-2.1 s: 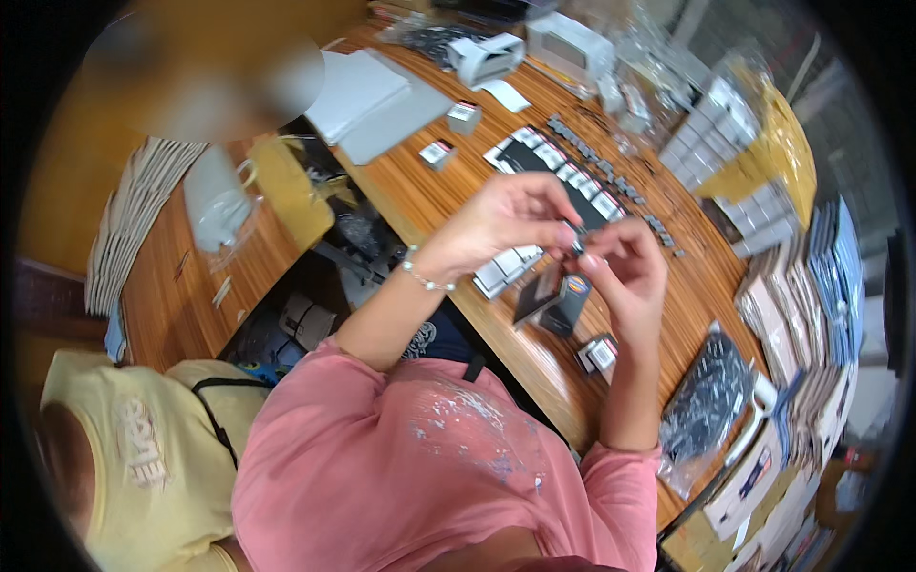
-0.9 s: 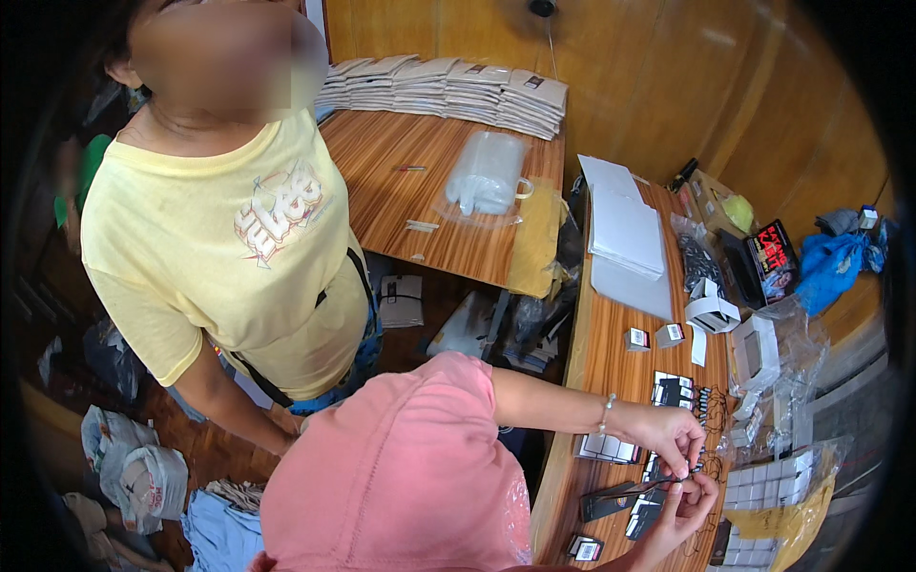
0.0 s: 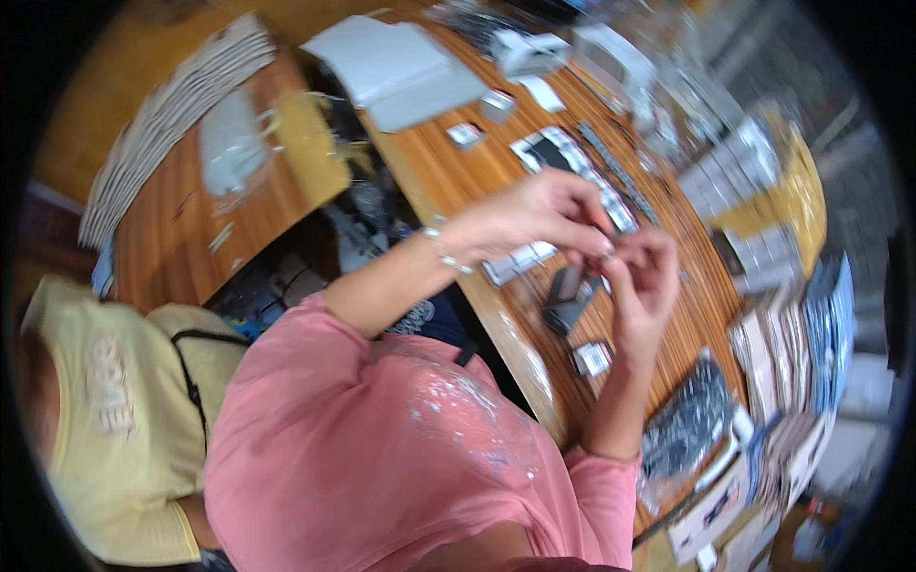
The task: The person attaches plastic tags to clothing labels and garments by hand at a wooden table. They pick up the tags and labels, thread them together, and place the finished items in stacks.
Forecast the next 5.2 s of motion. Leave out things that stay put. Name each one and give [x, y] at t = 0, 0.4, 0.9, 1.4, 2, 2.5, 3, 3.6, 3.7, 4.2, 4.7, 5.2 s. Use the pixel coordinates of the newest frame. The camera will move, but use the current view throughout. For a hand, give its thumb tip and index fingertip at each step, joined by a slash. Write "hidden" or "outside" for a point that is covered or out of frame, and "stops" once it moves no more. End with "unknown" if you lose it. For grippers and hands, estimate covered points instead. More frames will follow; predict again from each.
black hang tag set with string fastener: [570, 282] [577, 265] [572, 280] [569, 284] [569, 283] [573, 278] [580, 273] [570, 271] [570, 275] [579, 289] [578, 287] [577, 272]
left hand: [601, 248]/[602, 232] [612, 228]/[609, 217] [604, 234]/[602, 224] [601, 243]/[599, 230] [604, 245]/[601, 229] [608, 239]/[603, 225] [609, 236]/[603, 225] [598, 233]/[597, 224] [598, 233]/[597, 224] [611, 239]/[609, 230] [611, 245]/[605, 233] [610, 232]/[604, 220]

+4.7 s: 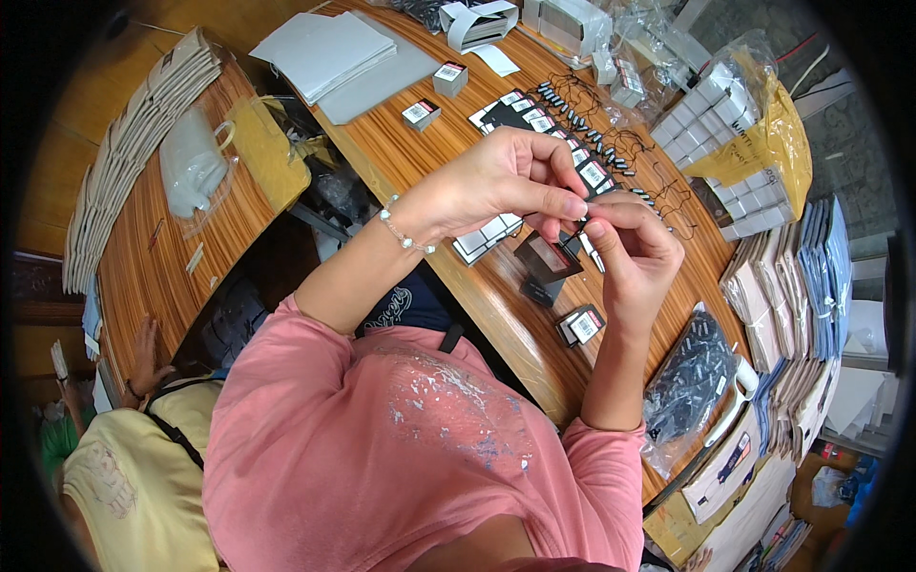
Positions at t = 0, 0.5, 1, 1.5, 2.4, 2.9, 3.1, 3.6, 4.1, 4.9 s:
black hang tag set with string fastener: [548, 257] [544, 242] [548, 256] [544, 258] [545, 264] [520, 271] [549, 252] [542, 260] [545, 274] [547, 270]
left hand: [578, 207]/[571, 195] [575, 193]/[567, 181] [578, 204]/[573, 195] [577, 206]/[574, 195] [603, 218]/[601, 189] [591, 213]/[601, 209] [580, 190]/[587, 179] [578, 211]/[593, 198] [582, 226]/[592, 216] [570, 230]/[582, 222]
right hand: [586, 220]/[589, 214] [592, 218]/[592, 203] [592, 222]/[593, 214] [589, 222]/[591, 216] [643, 203]/[632, 181] [587, 231]/[599, 212] [592, 217]/[610, 208] [620, 222]/[619, 212] [610, 227]/[628, 205] [598, 235]/[625, 213]

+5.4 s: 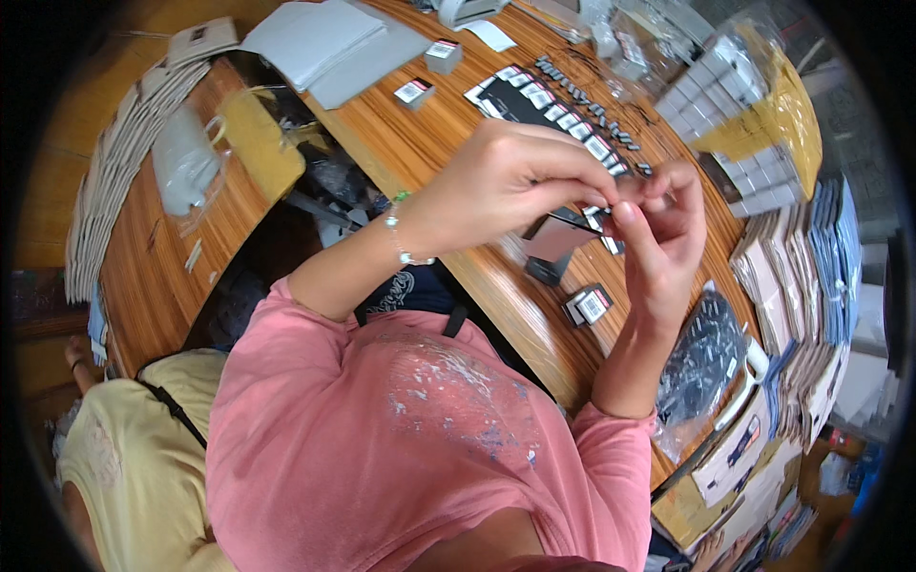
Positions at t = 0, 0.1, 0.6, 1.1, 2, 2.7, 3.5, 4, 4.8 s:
black hang tag set with string fastener: [558, 236] [559, 241] [537, 208] [538, 221] [556, 219] [569, 233] [547, 179] [562, 207] [551, 222]
left hand: [591, 195]/[606, 189] [603, 200]/[614, 193] [584, 185]/[590, 162] [582, 192]/[593, 181] [589, 184]/[598, 178] [596, 194]/[607, 179] [589, 160]/[586, 139] [586, 174]/[602, 153] [590, 188]/[594, 171]
right hand: [620, 203]/[654, 192] [627, 201]/[658, 189] [606, 177]/[619, 163] [613, 188]/[626, 169] [613, 188]/[643, 176] [632, 205]/[648, 183] [636, 181]/[643, 169] [615, 185]/[617, 165] [600, 199]/[610, 182]

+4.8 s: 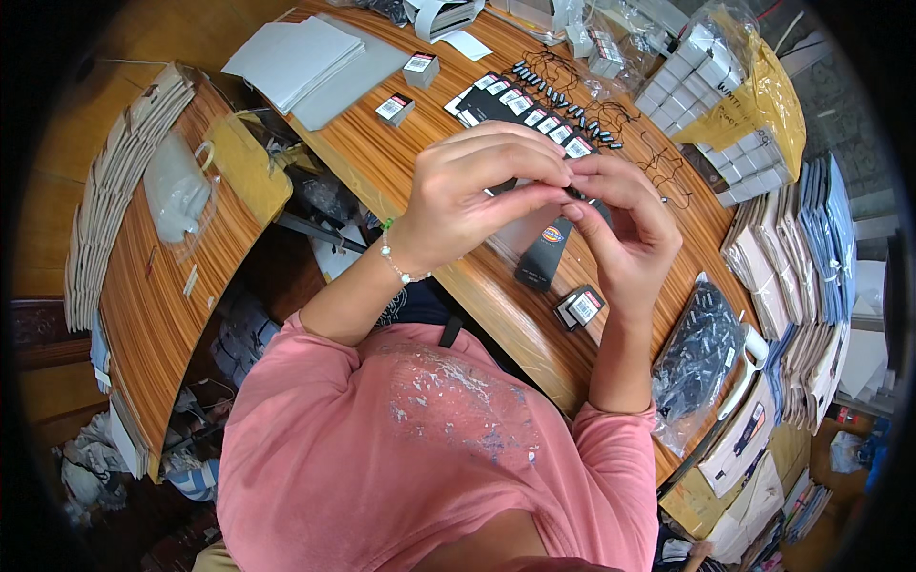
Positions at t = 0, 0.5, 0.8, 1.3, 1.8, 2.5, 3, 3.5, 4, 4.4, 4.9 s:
black hang tag set with string fastener: [521, 232] [535, 240] [517, 242] [508, 248] [509, 238] [549, 221] [636, 229] [643, 201] [618, 153] [579, 169] [578, 177]
left hand: [558, 193]/[558, 176] [568, 210]/[571, 178] [567, 205]/[566, 195] [561, 215]/[551, 208] [566, 208]/[565, 206] [580, 198]/[578, 199] [646, 211]/[661, 192] [664, 212]/[674, 180] [639, 142]/[648, 131] [594, 160]/[596, 144] [589, 165]/[593, 145]
right hand: [570, 203]/[578, 184] [593, 202]/[608, 191] [589, 204]/[605, 190] [584, 213]/[601, 196] [584, 215]/[602, 192] [609, 179]/[608, 165] [706, 180]/[711, 173] [709, 166]/[712, 163] [690, 124]/[691, 121] [634, 128]/[637, 125] [626, 135]/[629, 130]

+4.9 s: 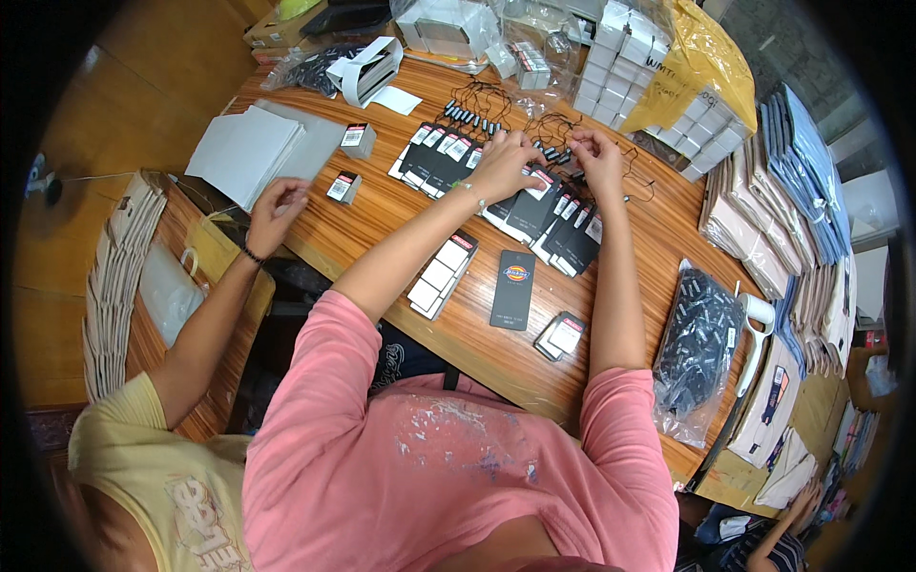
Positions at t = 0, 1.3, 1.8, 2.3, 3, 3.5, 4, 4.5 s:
left hand: [542, 188]/[541, 166] [485, 270]/[491, 251] [471, 267]/[477, 252] [397, 226]/[402, 224] [389, 225]/[400, 228] [389, 225]/[400, 229] [499, 279]/[496, 255] [509, 321]/[515, 278]
right hand: [572, 144]/[573, 138] [597, 132]/[586, 122] [609, 130]/[606, 121] [677, 191]/[677, 185] [675, 190]/[675, 185] [676, 190]/[674, 186] [694, 171]/[679, 170] [569, 342]/[581, 323]

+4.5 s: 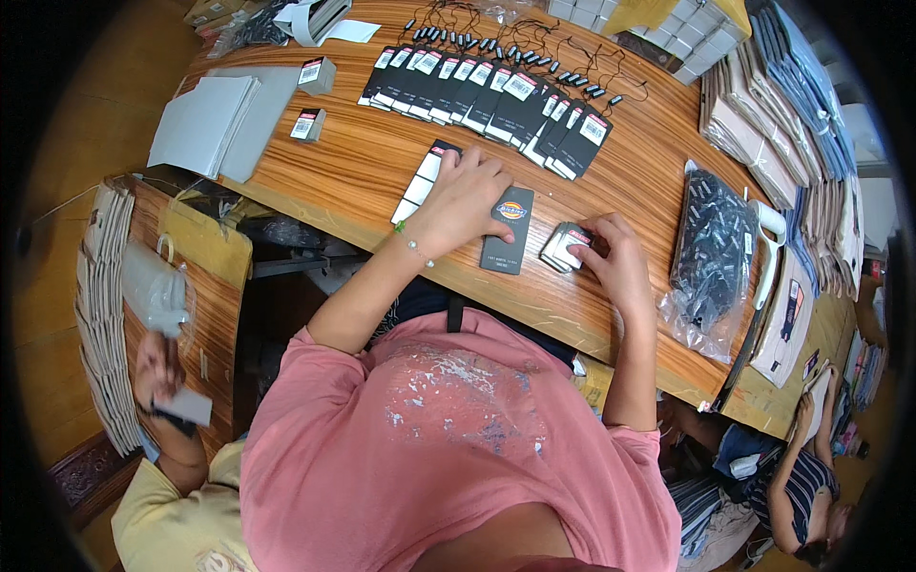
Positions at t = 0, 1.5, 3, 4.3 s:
black Dickies hang tag: [505, 230] [527, 236] [564, 290] [551, 258]
left hand: [507, 235]/[506, 187] [553, 216]/[544, 203] [560, 276]/[575, 242] [561, 229]/[574, 166]
right hand: [576, 251]/[586, 230] [609, 231]/[612, 212] [765, 322]/[760, 324] [544, 101]/[513, 105]

